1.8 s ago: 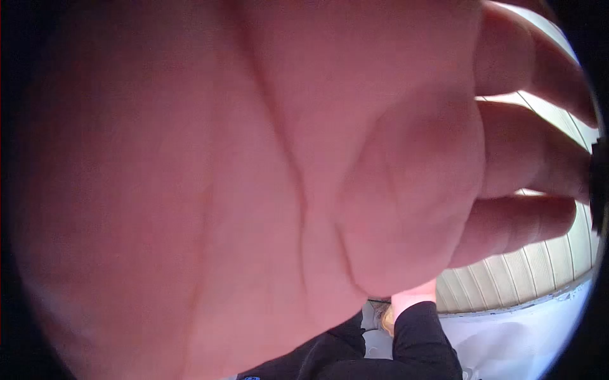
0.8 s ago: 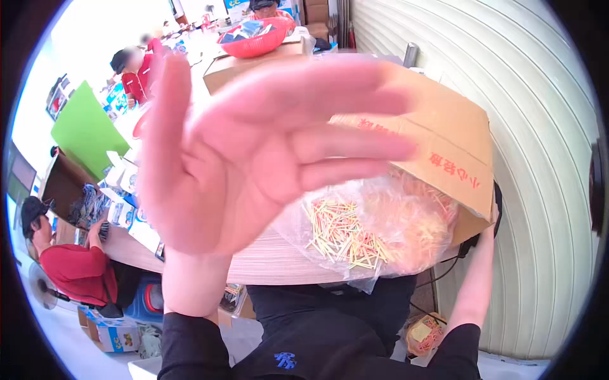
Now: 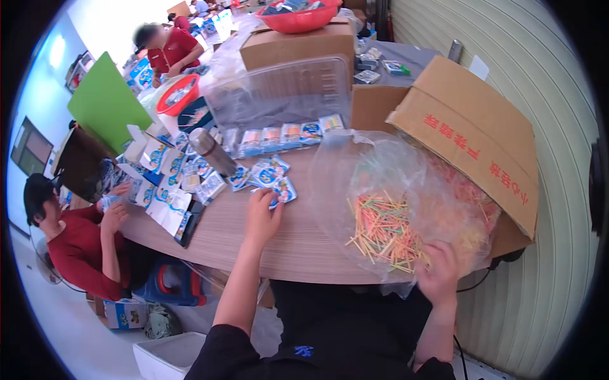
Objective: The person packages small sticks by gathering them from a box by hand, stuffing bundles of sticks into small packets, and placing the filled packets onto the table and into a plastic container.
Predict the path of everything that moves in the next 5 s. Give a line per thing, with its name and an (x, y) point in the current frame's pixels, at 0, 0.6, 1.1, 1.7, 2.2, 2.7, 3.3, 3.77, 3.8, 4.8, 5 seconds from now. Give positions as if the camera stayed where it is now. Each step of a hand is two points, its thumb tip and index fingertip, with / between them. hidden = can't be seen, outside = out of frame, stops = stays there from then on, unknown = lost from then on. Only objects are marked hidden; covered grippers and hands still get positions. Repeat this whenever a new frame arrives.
small blue and white packet: (283, 192) (277, 185) (276, 188) (324, 232) (327, 224) stops
bundle of colorful small sticks: hidden hidden hidden hidden hidden (408, 196) (398, 191) (397, 185) (397, 185) (401, 190) (404, 194)
left hand: (283, 202)/(279, 194) (272, 202)/(271, 192) (268, 199)/(268, 197) (315, 245)/(321, 234) (362, 256)/(372, 247) (366, 244)/(374, 233) (388, 207)/(390, 192) (394, 193)/(392, 179) (393, 193)/(392, 179) (404, 201)/(400, 166) (411, 209)/(409, 169)
right hand: (426, 260)/(435, 247) (380, 261)/(389, 235) (395, 250)/(402, 230) (402, 237)/(423, 226) (404, 225)/(413, 221) (402, 203)/(409, 203) (396, 195)/(400, 193) (394, 191)/(396, 183) (394, 191)/(396, 183) (390, 194)/(388, 190) (390, 193)/(387, 188)

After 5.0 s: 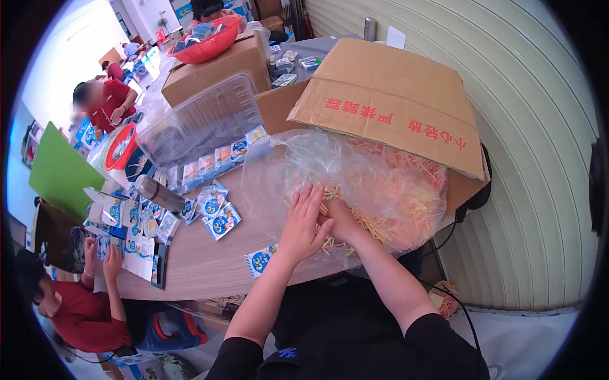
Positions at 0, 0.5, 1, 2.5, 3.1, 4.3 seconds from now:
bundle of colorful small sticks: (325, 210) (329, 217) (328, 231) (339, 241) (341, 239) (337, 235)
left hand: (334, 225)/(320, 187) (335, 235)/(326, 190) (327, 235)/(332, 200) (324, 246)/(326, 215) (326, 230)/(328, 209) (245, 260)/(240, 250)
right hand: (312, 212)/(310, 207) (313, 203)/(308, 209) (314, 212)/(310, 216) (318, 225)/(323, 233) (321, 223)/(326, 232) (318, 219)/(326, 231)

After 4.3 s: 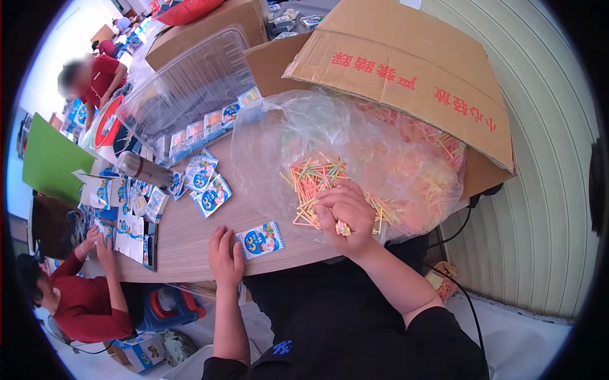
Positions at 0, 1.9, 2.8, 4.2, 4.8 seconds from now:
small blue and white packet: (260, 240) (260, 240) (260, 240) (279, 261) (305, 256)
bundle of colorful small sticks: (343, 227) (346, 190) (344, 189) (346, 223) (323, 255)
right hand: (319, 207)/(329, 221) (327, 193)/(325, 164) (332, 175)/(319, 163) (325, 218)/(325, 236) (326, 220)/(328, 253)

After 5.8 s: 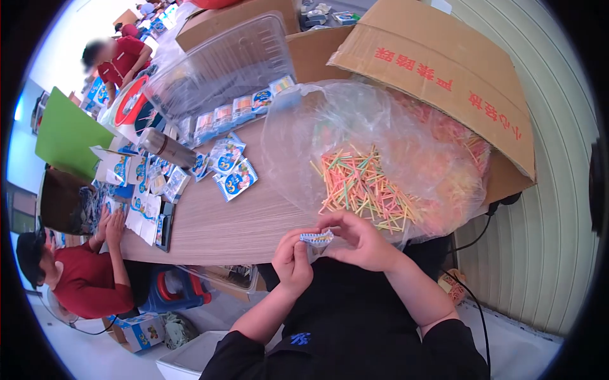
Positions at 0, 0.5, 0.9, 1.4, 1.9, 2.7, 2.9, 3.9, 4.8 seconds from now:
small blue and white packet: (316, 241) (319, 254) (324, 247) (276, 229) (238, 232) stops
small blue and white packet: (236, 180) (236, 180) (236, 180) (236, 180) (236, 180) (243, 175) (243, 177) (335, 243) (342, 261)
left hand: (307, 241)/(312, 231) (321, 255)/(319, 238) (325, 256)/(327, 241) (277, 231)/(276, 224) (232, 207)/(224, 191) (243, 190)/(243, 182) (245, 185)/(245, 181) (331, 246)/(312, 235) (342, 271)/(353, 238)
right hand: (328, 244)/(323, 233) (336, 251)/(335, 246) (337, 246)/(336, 238) (351, 240)/(353, 230) (366, 232)/(370, 223) (370, 235)/(374, 227) unknown

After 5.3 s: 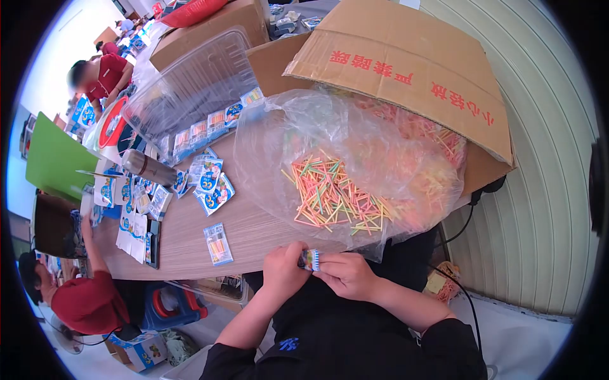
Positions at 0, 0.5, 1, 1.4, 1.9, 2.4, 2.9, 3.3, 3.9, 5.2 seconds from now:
small blue and white packet: (310, 259) (317, 260) (319, 265) (313, 263) (282, 243) (283, 244) (284, 244) (285, 243) (286, 191) (284, 197)
bundle of colorful small sticks: hidden hidden hidden hidden hidden hidden (325, 155) (334, 162) (314, 191) (340, 181)
left hand: (309, 265)/(304, 251) (307, 262)/(310, 249) (314, 265)/(317, 252) (309, 259)/(311, 248) (289, 238)/(284, 234) (291, 241)/(286, 236) unknown
right hand: (314, 277)/(316, 267) (317, 277)/(314, 271) (314, 282)/(314, 275) (310, 286)/(307, 270) (323, 176)/(326, 169) (305, 163)/(316, 162) (322, 161)/(325, 150) (328, 170)/(328, 157) (312, 204)/(304, 189) (324, 180)/(332, 200)

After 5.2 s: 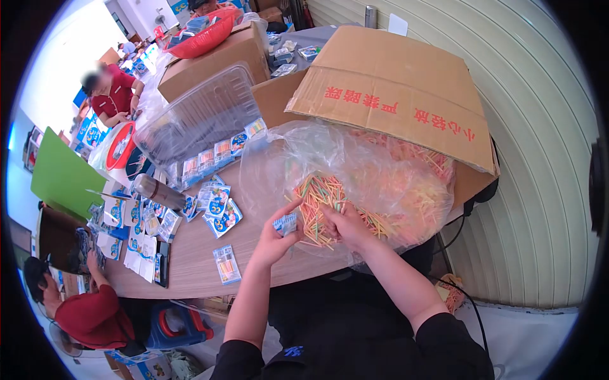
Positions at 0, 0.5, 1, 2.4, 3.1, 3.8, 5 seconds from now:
small blue and white packet: (285, 225) (288, 260) (305, 256) (284, 261) (285, 257) hidden (289, 254)
bundle of colorful small sticks: (335, 209) (342, 227) (335, 228) (335, 253) (338, 253) (343, 250) (289, 251)
left hand: (302, 235)/(300, 200) (299, 257)/(294, 239) (313, 247)/(310, 241) (294, 254)/(282, 244) (299, 254)/(268, 227) unknown
right hand: (320, 209)/(328, 226) (324, 226)/(326, 230) (307, 228)/(313, 232) (307, 240)/(317, 243) (312, 239)/(319, 243) (316, 235)/(322, 239) (275, 256)/(272, 243)

